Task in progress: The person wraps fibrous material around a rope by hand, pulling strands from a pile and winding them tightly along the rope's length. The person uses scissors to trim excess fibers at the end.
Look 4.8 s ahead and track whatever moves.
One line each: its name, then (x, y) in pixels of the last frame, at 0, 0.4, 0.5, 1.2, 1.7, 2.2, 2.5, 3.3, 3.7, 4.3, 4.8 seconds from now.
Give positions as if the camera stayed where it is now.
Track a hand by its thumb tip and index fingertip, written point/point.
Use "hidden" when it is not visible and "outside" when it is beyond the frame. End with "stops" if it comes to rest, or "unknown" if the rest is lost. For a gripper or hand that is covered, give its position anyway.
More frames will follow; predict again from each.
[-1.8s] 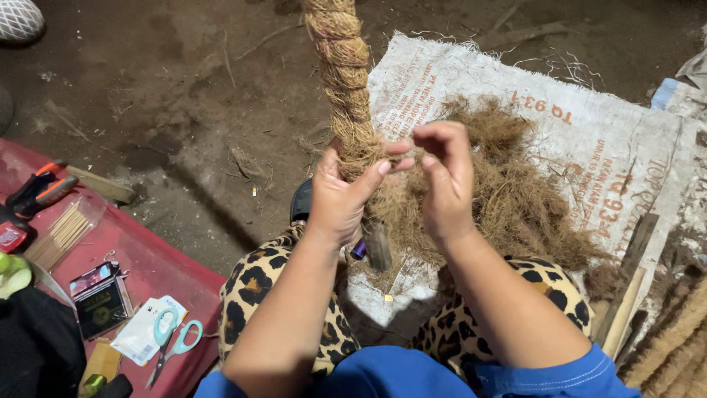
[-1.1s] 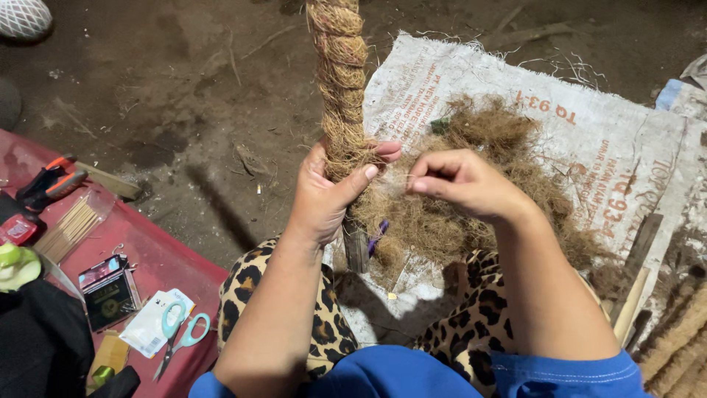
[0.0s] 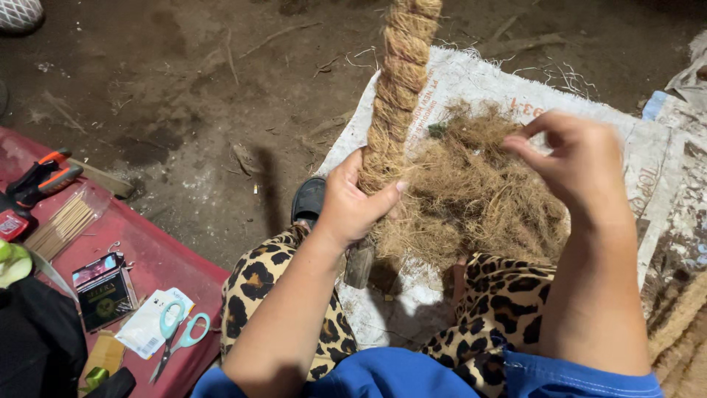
coconut-fiber-wrapped pole: (390, 127) (391, 125) (393, 124) (382, 121) (382, 125) (389, 129) (416, 142) (448, 133) (438, 121) (412, 124) (402, 128)
left hand: (399, 186)/(395, 153) (404, 188)/(398, 154) (405, 187)/(400, 157) (397, 175)/(389, 146) (397, 182)/(390, 153) (396, 200)/(399, 171) (404, 218)/(415, 193) (419, 187)/(430, 169) (434, 201)/(422, 164) (414, 185)/(407, 158) (409, 191)/(405, 168)
right hand: (514, 144)/(524, 141) (448, 169)/(434, 139) (443, 168)/(421, 147) (490, 183)/(480, 203) (472, 138)/(478, 162) (421, 176)/(427, 177) (421, 175)/(432, 165) (444, 169)/(454, 167) (428, 165)/(443, 164) (434, 177)/(445, 181) (425, 181)/(443, 203)

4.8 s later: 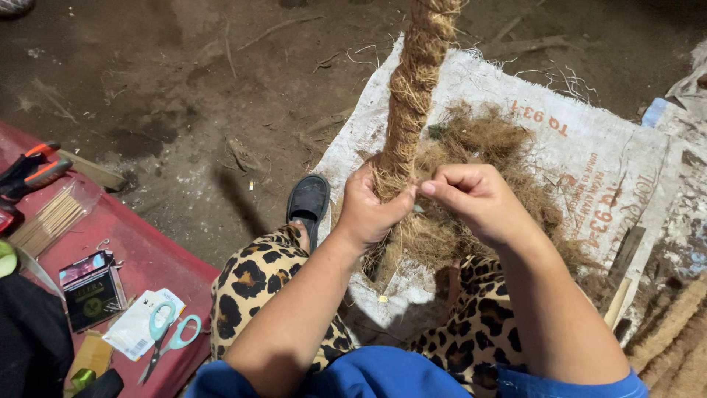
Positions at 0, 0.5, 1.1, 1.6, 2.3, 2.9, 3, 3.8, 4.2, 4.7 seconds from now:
coconut-fiber-wrapped pole: (404, 130) (448, 144) (450, 126) (441, 122) (431, 119) (432, 142) (439, 145) (458, 131) (457, 125) (410, 118)
left hand: (410, 195)/(407, 171) (414, 237)/(426, 224) (433, 210)/(423, 166) (425, 193)/(421, 167) (428, 182)/(411, 167) (423, 227)/(434, 190) (417, 236)/(441, 203) (424, 192)/(442, 178) (423, 183)/(416, 173) (395, 168)/(400, 137)
right hand: (427, 185)/(445, 208) (434, 204)/(459, 200) (433, 172)/(460, 177) (434, 178)/(446, 159) (429, 197)/(444, 206) (433, 201)/(429, 169) (435, 206)/(434, 183) (444, 183)/(461, 183) (434, 179)/(454, 173) (440, 192)/(446, 183)

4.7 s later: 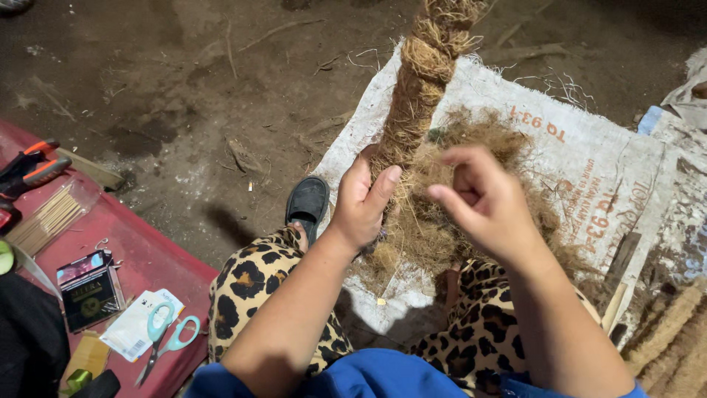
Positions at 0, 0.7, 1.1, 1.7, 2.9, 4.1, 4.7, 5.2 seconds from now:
coconut-fiber-wrapped pole: (409, 122) (404, 133) (425, 146) (441, 152) (436, 127) (437, 146) (456, 133) (426, 127)
left hand: (394, 171)/(399, 140) (393, 174)/(412, 171) (391, 190)/(412, 221) (395, 205)/(442, 229) (420, 198)/(415, 170) (407, 232)/(412, 232) (414, 187)/(437, 177) (410, 180)/(400, 189)
right hand: (439, 194)/(444, 185) (436, 179)/(460, 200) (427, 183)/(435, 186) (432, 213)/(451, 212) (430, 208)/(443, 219) (426, 205)/(453, 193) (437, 177)/(470, 178) (435, 174)/(441, 158)

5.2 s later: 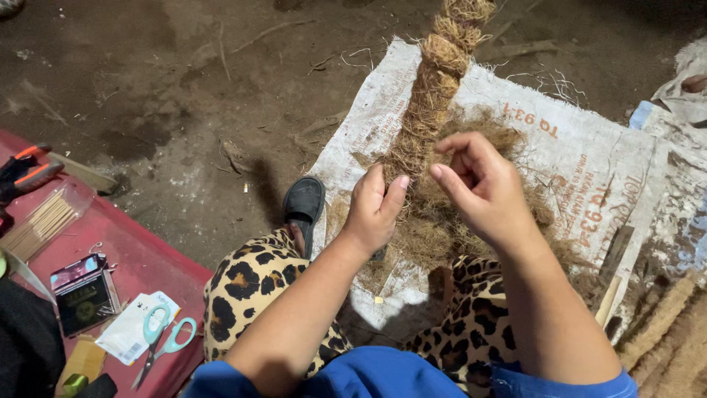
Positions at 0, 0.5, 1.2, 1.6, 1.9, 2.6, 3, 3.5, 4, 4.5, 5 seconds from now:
coconut-fiber-wrapped pole: (421, 124) (409, 124) (434, 146) (440, 130) (439, 123) (408, 123) (406, 124) (396, 125) (437, 132) (441, 139) (427, 129)
left hand: (405, 177)/(395, 187) (396, 174)/(396, 174) (417, 242)/(402, 243) (425, 193)/(442, 192) (419, 184)/(425, 187) (400, 178)/(392, 188) (396, 176)/(389, 181) (387, 171)/(389, 175) (396, 194)/(416, 220) (404, 182)/(446, 186) (412, 183)/(405, 163)
right hand: (429, 171)/(436, 154) (438, 177)/(457, 195) (423, 207)/(452, 201) (434, 175)/(447, 179) (424, 175)/(455, 183) (432, 199)/(443, 212) (454, 205)/(444, 215) (461, 175)/(460, 199) (436, 180)/(430, 158) (427, 186)/(428, 172) (443, 156)/(438, 150)

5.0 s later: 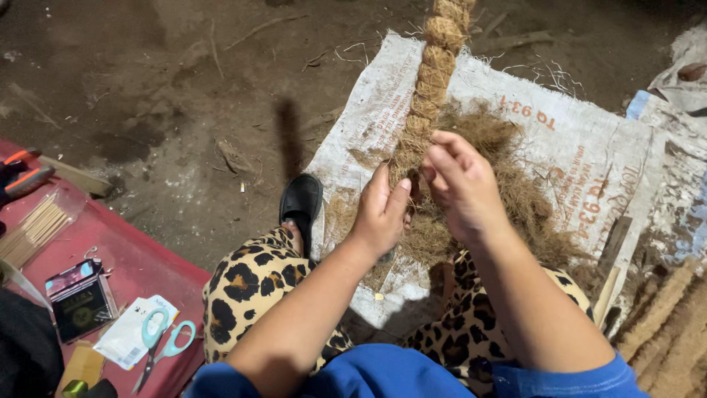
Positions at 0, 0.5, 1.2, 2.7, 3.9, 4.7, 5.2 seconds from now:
coconut-fiber-wrapped pole: (420, 124) (398, 122) (414, 129) (432, 123) (412, 128) (423, 138) (454, 142)
left hand: (407, 180)/(399, 159) (391, 172)/(398, 164) (385, 182)/(416, 190) (403, 182)/(409, 182) (386, 180)/(412, 187) (402, 238)/(392, 238) (402, 232)/(432, 231)
right hand: (436, 152)/(432, 145) (487, 154)/(489, 175) (437, 171)/(429, 144) (413, 186)/(431, 165) (424, 182)/(439, 196) (418, 196)/(424, 186) (425, 211)/(433, 208)

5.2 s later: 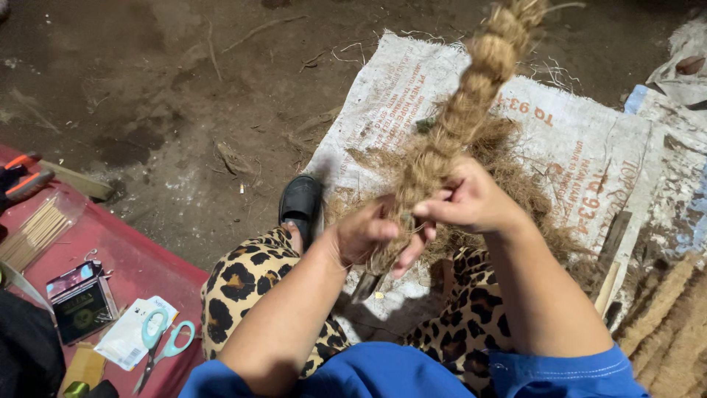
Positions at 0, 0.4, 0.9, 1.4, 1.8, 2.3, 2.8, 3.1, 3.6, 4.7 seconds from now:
coconut-fiber-wrapped pole: (447, 138) (450, 124) (390, 119) (394, 117) (390, 120) (408, 126) (425, 130) (425, 127) (378, 123) (426, 124)
left hand: (397, 229)/(427, 227) (402, 174)/(423, 183) (365, 155)/(391, 176) (364, 156)/(379, 183) (363, 155)/(398, 179) (367, 164)/(399, 214) (372, 157)/(408, 173) (402, 182)/(402, 171) (369, 168)/(388, 171) (390, 179)/(402, 199)
right hand: (420, 208)/(428, 204) (424, 176)/(458, 173) (421, 179)/(445, 192) (429, 180)/(433, 204) (435, 148)/(446, 170) (420, 169)/(422, 164) (415, 166)/(413, 143) (415, 155)/(424, 137) (446, 142)/(438, 158) (420, 174)/(424, 188)

